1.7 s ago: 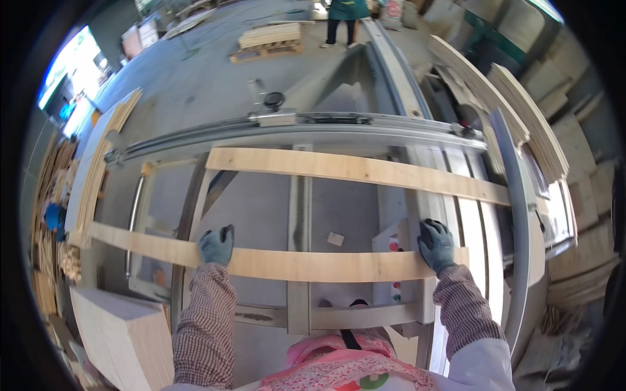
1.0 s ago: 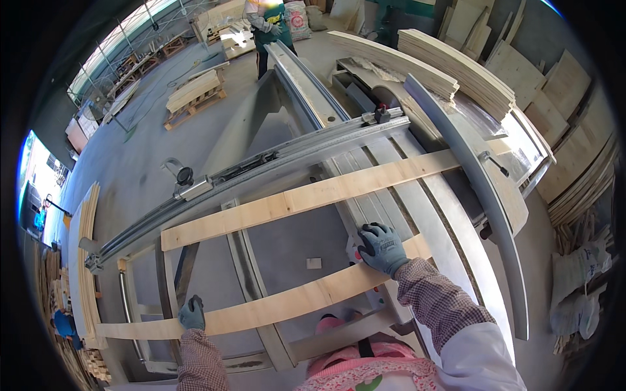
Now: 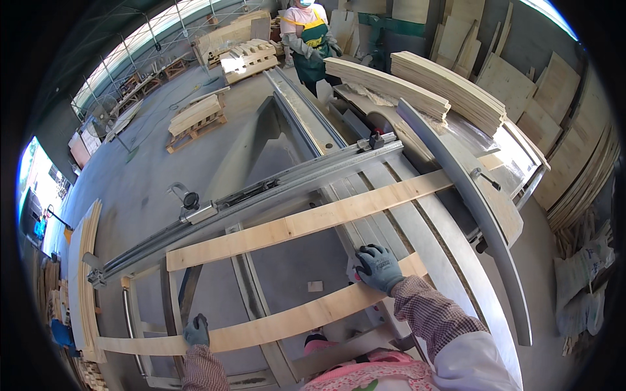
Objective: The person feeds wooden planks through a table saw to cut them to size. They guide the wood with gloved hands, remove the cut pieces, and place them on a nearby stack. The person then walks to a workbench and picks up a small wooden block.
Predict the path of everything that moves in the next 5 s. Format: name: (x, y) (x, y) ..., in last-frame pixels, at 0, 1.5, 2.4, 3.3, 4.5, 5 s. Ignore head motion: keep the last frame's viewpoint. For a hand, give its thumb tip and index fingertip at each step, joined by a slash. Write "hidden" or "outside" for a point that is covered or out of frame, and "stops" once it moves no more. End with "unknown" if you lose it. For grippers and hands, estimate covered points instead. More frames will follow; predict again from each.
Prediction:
long light plywood strip: (269, 327) (259, 331) (258, 331) (250, 334) stops

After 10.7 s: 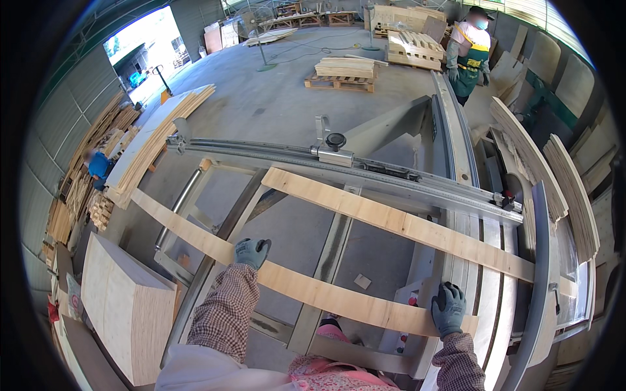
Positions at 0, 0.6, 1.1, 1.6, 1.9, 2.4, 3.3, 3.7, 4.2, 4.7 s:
long light plywood strip: (298, 286) (298, 286) (296, 287) (312, 292) stops

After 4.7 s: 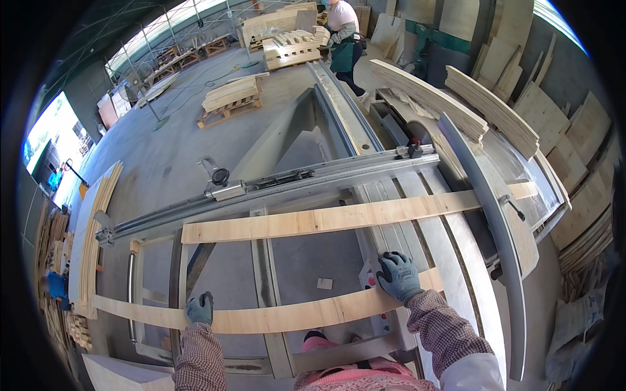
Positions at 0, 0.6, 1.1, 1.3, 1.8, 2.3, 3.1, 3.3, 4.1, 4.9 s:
long light plywood strip: (267, 320) (252, 323) (254, 321) (254, 322) (258, 320) (254, 321) (257, 319) (253, 321) hidden (257, 319)

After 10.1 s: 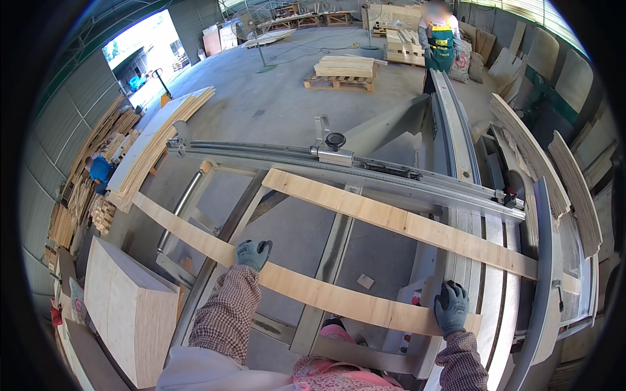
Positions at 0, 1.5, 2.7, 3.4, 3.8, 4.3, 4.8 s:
long light plywood strip: (299, 286) (299, 287) (317, 293) (316, 293) (315, 293) (314, 292) (306, 292)
left hand: (269, 245)/(264, 246) (268, 246)/(263, 246) (263, 243)/(257, 245) (260, 244)/(255, 243) (260, 244)/(256, 243) (260, 243)/(257, 243) (256, 200)/(247, 199)
right hand: (438, 300)/(447, 285) (438, 300)/(447, 285) (436, 298)/(444, 286) (434, 297)/(443, 284) (435, 298)/(442, 285) (434, 297)/(442, 285) (439, 245)/(424, 256)

